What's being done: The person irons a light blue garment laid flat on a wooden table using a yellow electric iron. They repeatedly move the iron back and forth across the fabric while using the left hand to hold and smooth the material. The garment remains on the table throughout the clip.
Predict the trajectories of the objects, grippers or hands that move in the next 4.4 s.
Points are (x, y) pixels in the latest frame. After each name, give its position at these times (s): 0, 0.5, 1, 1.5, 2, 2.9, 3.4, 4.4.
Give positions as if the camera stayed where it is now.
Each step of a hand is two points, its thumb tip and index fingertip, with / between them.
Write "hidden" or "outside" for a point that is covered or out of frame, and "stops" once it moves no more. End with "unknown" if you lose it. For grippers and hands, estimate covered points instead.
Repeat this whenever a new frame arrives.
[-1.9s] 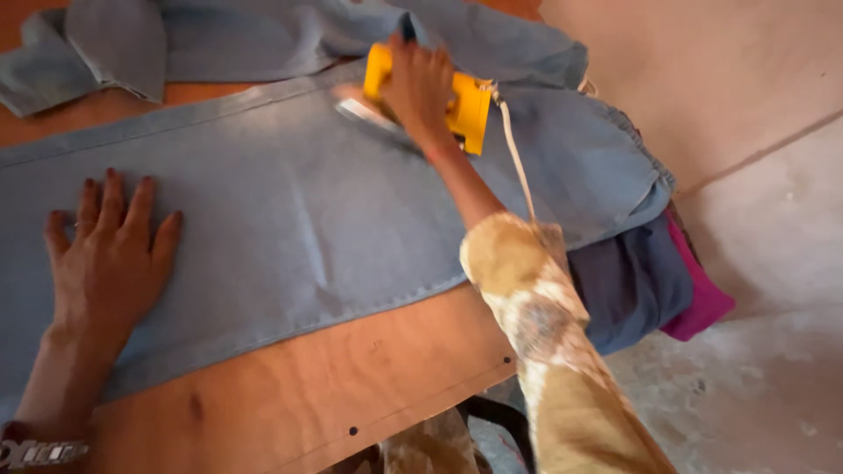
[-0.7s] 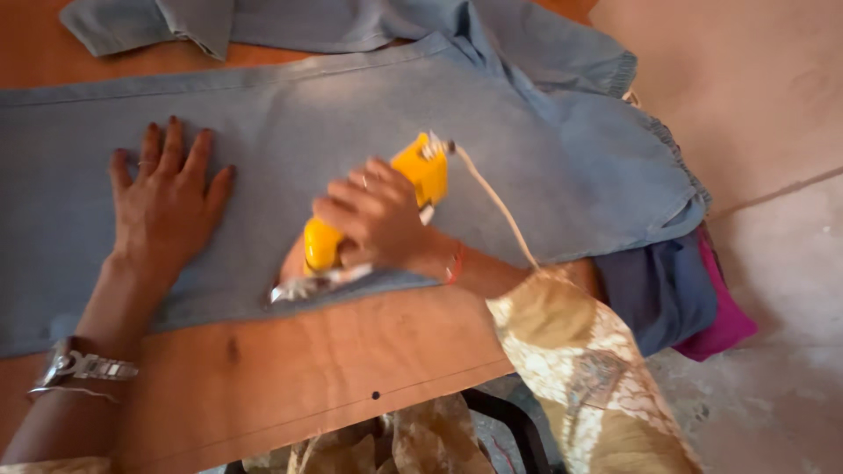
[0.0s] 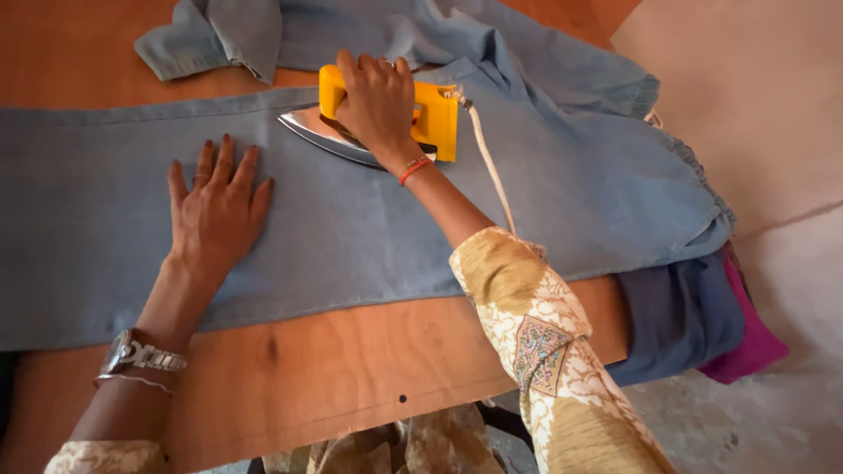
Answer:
yellow electric iron: (379, 122) (375, 134) (375, 134) (373, 126) (371, 93) (413, 114) (467, 210) (517, 128)
right hand: (347, 80)/(348, 71) (351, 99)/(344, 86) (351, 99)/(344, 83) (344, 84)/(343, 74) (342, 56)/(341, 46) (386, 90)/(382, 73) (456, 199)/(446, 179) (503, 92)/(505, 80)

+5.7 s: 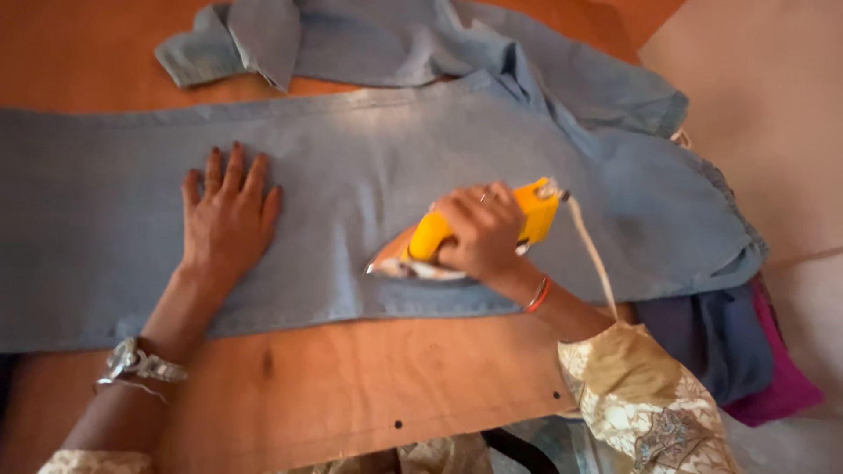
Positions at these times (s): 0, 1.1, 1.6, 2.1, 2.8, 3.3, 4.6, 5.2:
yellow electric iron: (464, 237) (394, 211) (363, 150) (459, 223) (521, 228) (563, 167) (536, 228) (540, 144)
left hand: (273, 194)/(257, 158) (267, 188)/(250, 150) (249, 184)/(237, 150) (249, 186)/(234, 152) (250, 187)/(234, 152) (251, 190)/(234, 153) (256, 179)/(237, 147) (417, 223)/(388, 176)
right hand: (445, 222)/(442, 204) (368, 191)/(365, 174) (315, 117)/(324, 101) (454, 201)/(455, 179) (510, 205)/(514, 185) (548, 135)/(560, 127) (520, 204)/(531, 164) (532, 117)/(536, 104)

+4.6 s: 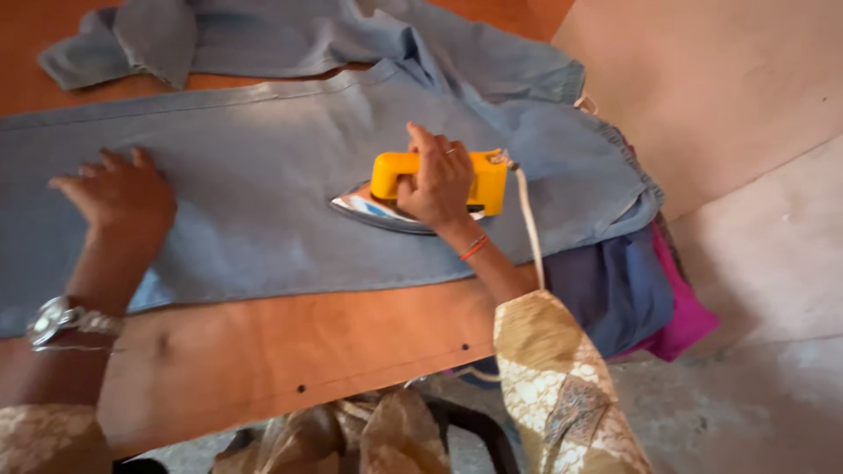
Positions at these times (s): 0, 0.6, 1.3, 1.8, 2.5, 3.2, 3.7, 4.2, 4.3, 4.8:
yellow electric iron: (427, 190) (438, 114) (430, 171) (430, 115) (408, 175) (429, 77) (429, 221) (469, 96) (466, 95) (475, 199)
left hand: (163, 175)/(140, 146) (325, 201)/(292, 158) (340, 201)/(311, 146) (341, 204)/(313, 157) (336, 201)/(305, 160) (341, 195)/(309, 157) (320, 194)/(303, 163) (312, 187)/(306, 156) stops
right hand: (411, 169)/(409, 127) (427, 90)/(427, 76) (417, 158)/(413, 137) (415, 96)/(417, 77) (393, 154)/(391, 135) (410, 49)/(413, 35) (425, 209)/(417, 182) (456, 67)/(461, 54) (454, 65)/(459, 54) (464, 185)/(462, 160)

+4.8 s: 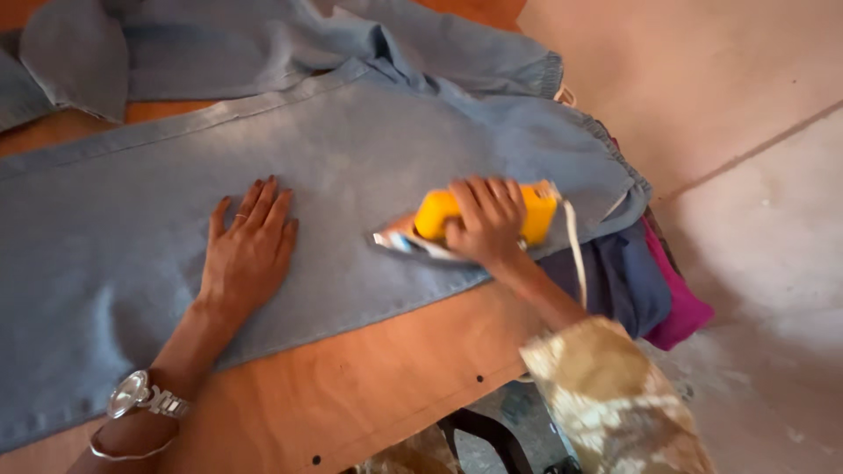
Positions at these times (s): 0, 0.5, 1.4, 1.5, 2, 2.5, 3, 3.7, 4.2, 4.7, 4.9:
yellow electric iron: (472, 222) (466, 127) (430, 228) (422, 213) (406, 186) (428, 174) (459, 133) (370, 175) (375, 149) (430, 123) (392, 150)
left hand: (288, 226)/(282, 193) (287, 221)/(280, 190) (291, 224)/(282, 193) (291, 225)/(282, 193) (288, 228)/(280, 194) (287, 226)/(280, 192) (288, 226)/(281, 193) (287, 227)/(276, 189) (287, 227)/(273, 191) (286, 226)/(266, 186) (272, 219)/(227, 161)
right hand: (458, 207)/(455, 182) (450, 102)/(455, 86) (413, 213)/(408, 187) (407, 195)/(402, 171) (426, 184)/(429, 126) (474, 168)/(477, 117) (485, 123)/(493, 109) (398, 172)/(399, 160) (410, 136)/(410, 117) (465, 124)/(464, 89) (435, 143)/(430, 113)

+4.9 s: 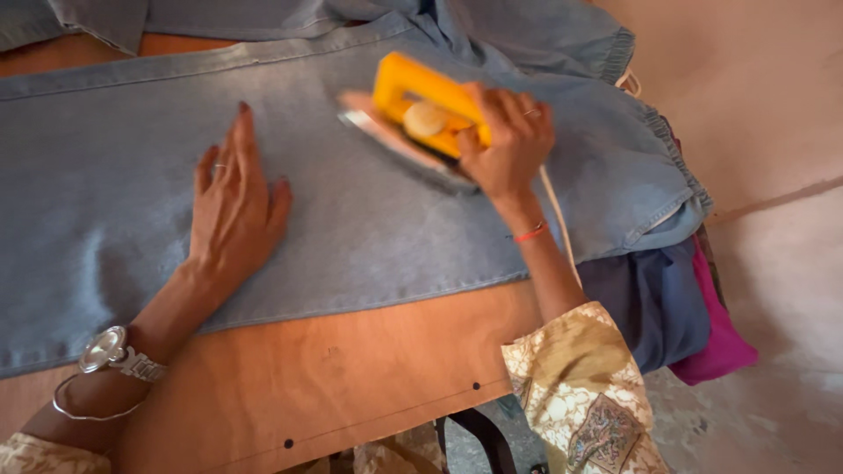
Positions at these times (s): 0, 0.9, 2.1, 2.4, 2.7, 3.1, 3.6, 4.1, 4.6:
yellow electric iron: (421, 121) (489, 102) (406, 128) (326, 231) (419, 112) (443, 91) (304, 190) (443, 88) (477, 85)
left hand: (282, 181)/(239, 111) (296, 189)/(278, 148) (234, 157)/(235, 138) (182, 138)/(201, 126) (191, 139)/(212, 133) (216, 153)/(223, 138) (195, 138)/(199, 127) (213, 146)/(212, 132) (216, 153)/(215, 136)
right hand: (471, 120)/(471, 84) (530, 104)/(541, 72) (459, 124)/(460, 88) (392, 190)/(366, 156) (468, 115)/(471, 69) (478, 116)/(494, 57) (361, 184)/(313, 161) (469, 100)/(467, 56) (508, 105)/(501, 50)

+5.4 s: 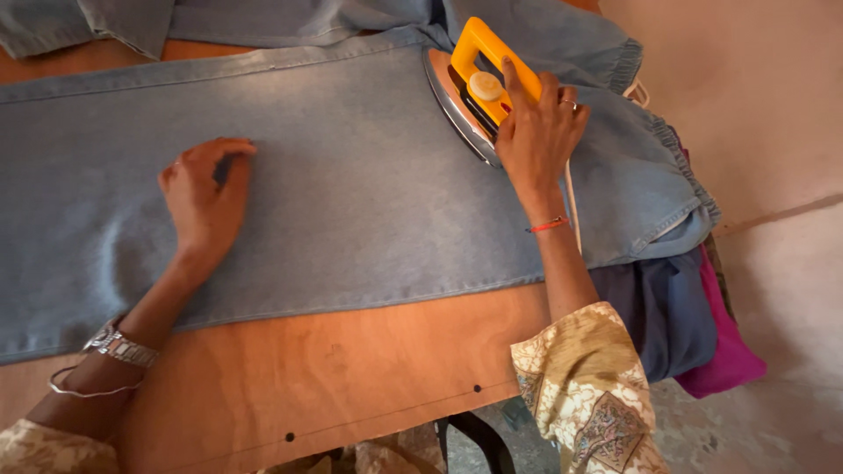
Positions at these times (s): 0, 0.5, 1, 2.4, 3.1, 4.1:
yellow electric iron: (483, 92) (444, 69) (407, 107) (304, 156) (287, 103) (435, 88)
left hand: (242, 158)/(249, 152) (252, 168)/(259, 162) (249, 164)/(255, 160) (259, 163)/(238, 141) (232, 151)/(209, 127) (228, 154)/(240, 148)
right hand: (517, 112)/(508, 60) (476, 91)/(467, 35) (441, 126)/(426, 73) (357, 157)/(318, 121) (330, 109)/(301, 67) (472, 62)/(471, 55)

